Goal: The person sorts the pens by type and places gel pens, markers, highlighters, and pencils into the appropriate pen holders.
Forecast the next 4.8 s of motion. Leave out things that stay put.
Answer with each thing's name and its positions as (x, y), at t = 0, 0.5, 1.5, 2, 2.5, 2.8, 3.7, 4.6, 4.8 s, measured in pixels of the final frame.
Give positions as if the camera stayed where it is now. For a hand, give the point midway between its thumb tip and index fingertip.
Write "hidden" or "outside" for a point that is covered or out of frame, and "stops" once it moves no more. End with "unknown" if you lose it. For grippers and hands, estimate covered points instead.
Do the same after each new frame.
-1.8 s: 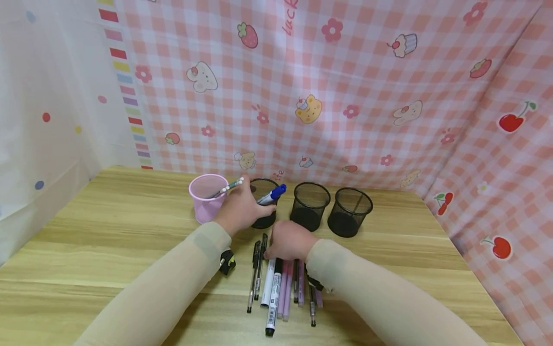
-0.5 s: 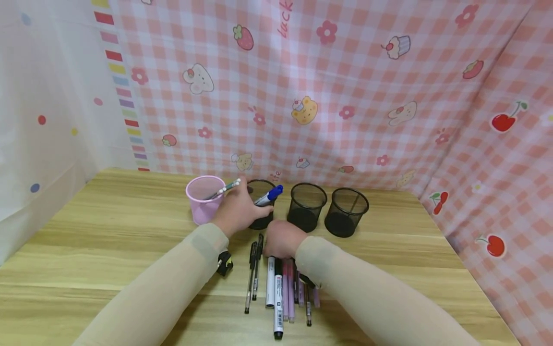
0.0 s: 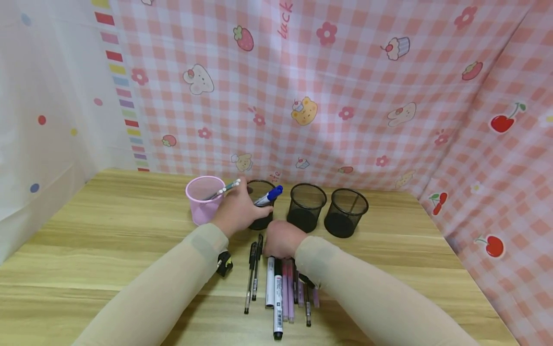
white marker with black cap: (270, 279) (271, 278) (273, 255) (277, 224) (284, 192) (282, 185) (270, 196) (263, 201) (262, 201)
right hand: (272, 249) (272, 249) (272, 223) (282, 193) (296, 170) (299, 166) (285, 180) (275, 188) (274, 190)

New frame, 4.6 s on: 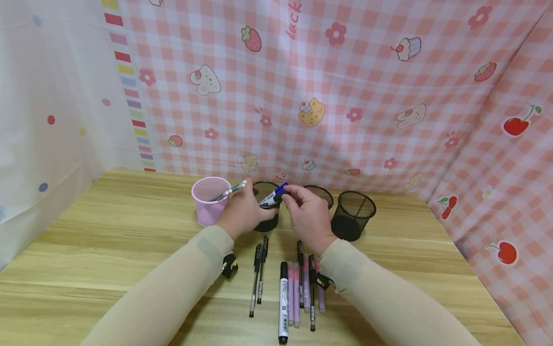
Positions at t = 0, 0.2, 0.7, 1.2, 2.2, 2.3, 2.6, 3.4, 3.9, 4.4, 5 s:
right hand: (281, 190) (280, 192) (277, 194) (282, 197) (276, 263) (277, 265) stops

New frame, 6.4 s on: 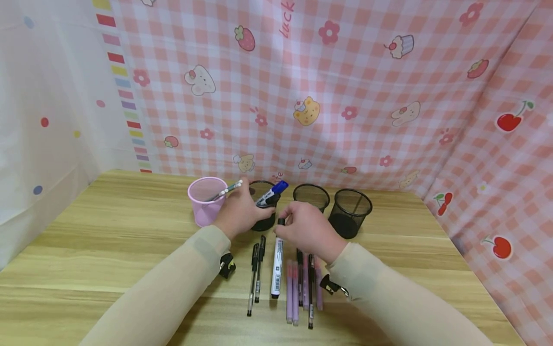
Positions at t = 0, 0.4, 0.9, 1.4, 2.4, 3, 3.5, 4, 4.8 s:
white marker with black cap and black end: (277, 260) (276, 241) (278, 219) (283, 194) (276, 193) (269, 197) (266, 200) stops
right hand: (275, 224) (279, 208) (284, 192) (295, 176) (291, 176) (284, 185) (279, 189) (278, 191) (275, 196)

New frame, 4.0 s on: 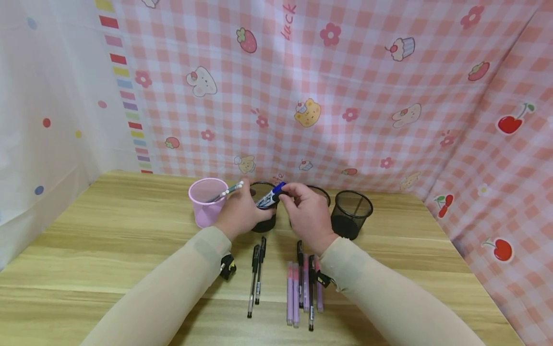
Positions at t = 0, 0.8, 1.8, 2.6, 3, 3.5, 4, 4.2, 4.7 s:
right hand: (279, 192) (276, 197) (310, 213) (322, 207) (325, 202) (323, 195) (318, 195) (315, 195) (306, 195)

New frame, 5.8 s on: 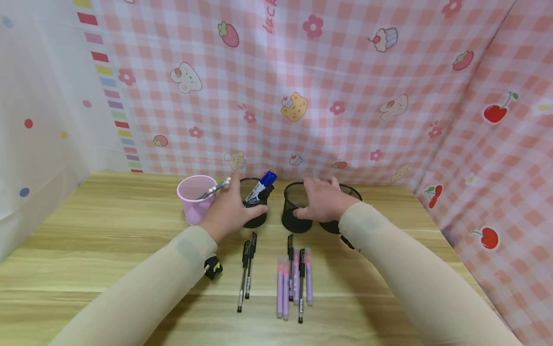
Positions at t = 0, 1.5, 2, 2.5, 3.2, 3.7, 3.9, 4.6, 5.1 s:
black gel pen: (243, 276) (232, 272) (230, 271) (236, 243) (258, 195) (273, 182) (280, 185) (291, 201) (293, 204)
left hand: (255, 187) (246, 247) (246, 244) (249, 219) (255, 185) (265, 174) (271, 178) (284, 192) (286, 194)

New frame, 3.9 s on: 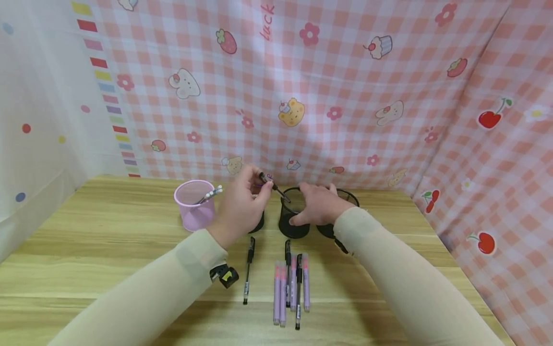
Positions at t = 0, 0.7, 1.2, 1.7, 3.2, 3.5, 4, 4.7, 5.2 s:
black gel pen: (277, 189) (288, 205) (290, 208) (295, 211) stops
black gel pen: (248, 270) (248, 270) (248, 270) (248, 270) (246, 271) (246, 271) (246, 271) (246, 262) (258, 244)
left hand: (269, 182) (281, 196) (283, 199) (281, 201) (254, 245) (254, 244) (255, 243) (260, 233) (267, 212)

